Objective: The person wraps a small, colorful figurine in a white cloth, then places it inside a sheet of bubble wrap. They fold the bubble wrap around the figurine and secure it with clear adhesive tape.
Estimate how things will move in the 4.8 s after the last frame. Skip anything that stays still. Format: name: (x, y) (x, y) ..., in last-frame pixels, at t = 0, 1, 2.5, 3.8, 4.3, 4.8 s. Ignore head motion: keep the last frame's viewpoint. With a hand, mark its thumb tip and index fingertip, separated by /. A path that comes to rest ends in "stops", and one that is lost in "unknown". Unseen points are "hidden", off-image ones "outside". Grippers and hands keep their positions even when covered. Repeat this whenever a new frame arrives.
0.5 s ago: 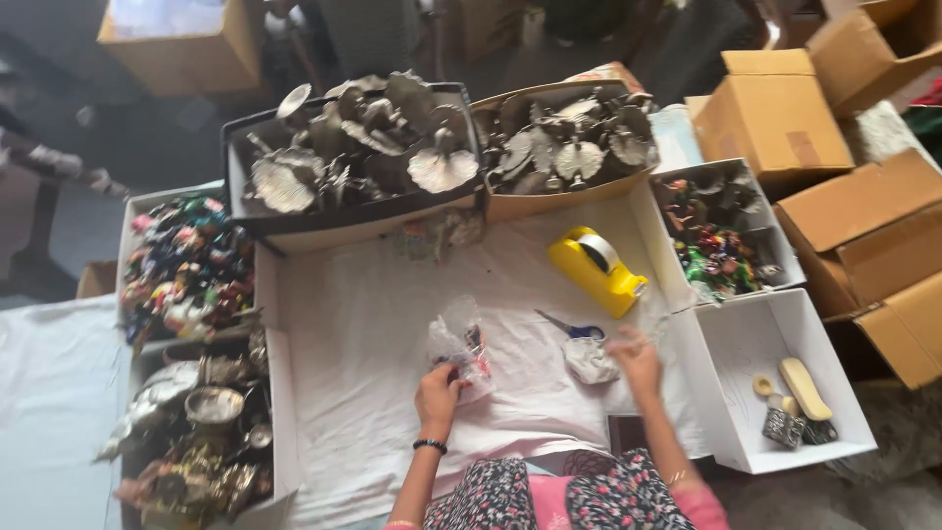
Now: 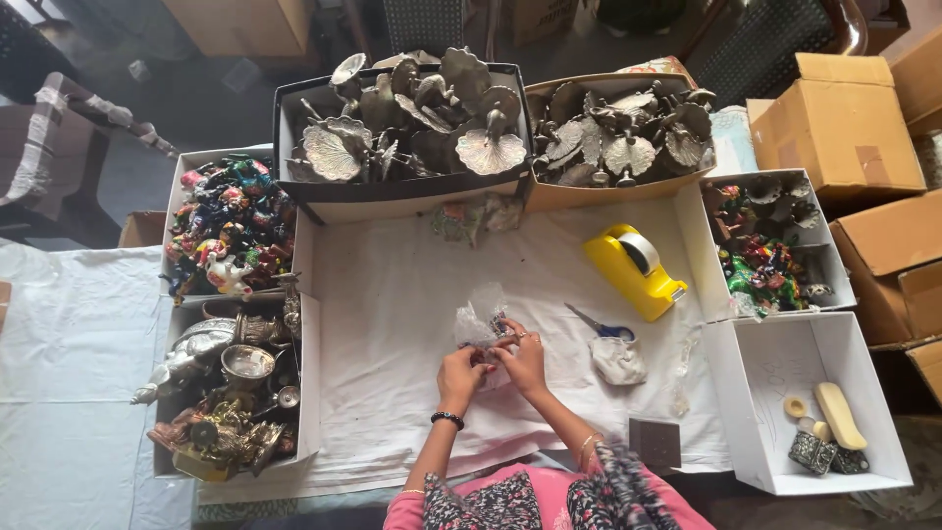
small figurine in clear bubble wrap: (483, 336) (501, 354) (506, 356) (503, 364) (517, 366) (512, 375)
left hand: (490, 365)/(483, 352) (492, 360)/(497, 356) (495, 364)/(493, 345) (507, 374)/(494, 338) (534, 386)/(511, 332) (521, 357)/(511, 345)
right hand: (493, 353)/(501, 319) (523, 355)/(521, 338) (529, 361)/(513, 335) (519, 362)/(522, 358) (534, 372)/(527, 366) (524, 370)/(527, 360)

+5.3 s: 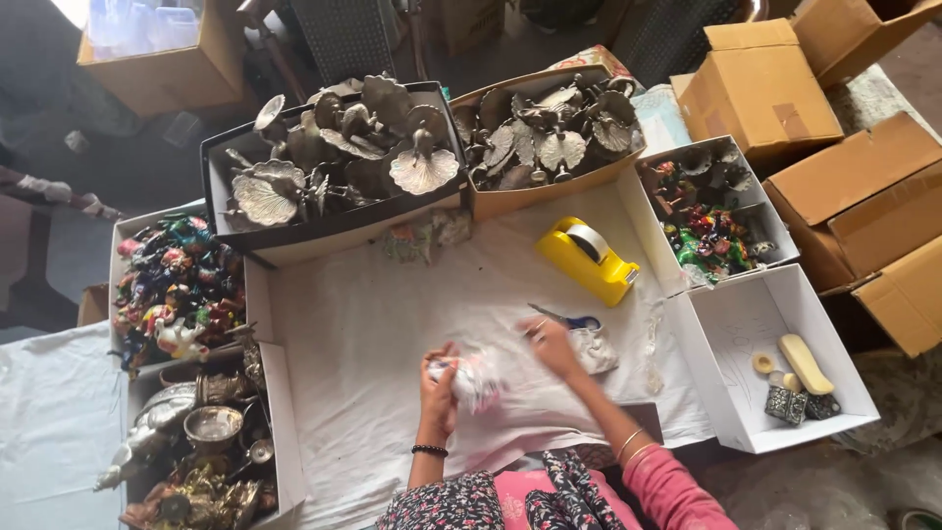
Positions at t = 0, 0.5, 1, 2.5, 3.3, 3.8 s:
left hand: (460, 368)/(448, 355) (448, 367)/(436, 359) (448, 370)/(435, 360) (454, 367)/(440, 368) (464, 372)/(438, 364) (412, 366)/(459, 357)
right hand: (528, 339)/(519, 327) (615, 261)/(619, 257) (630, 269)/(636, 254) (461, 370)/(481, 321) (471, 368)/(490, 338) (461, 428)/(457, 410)

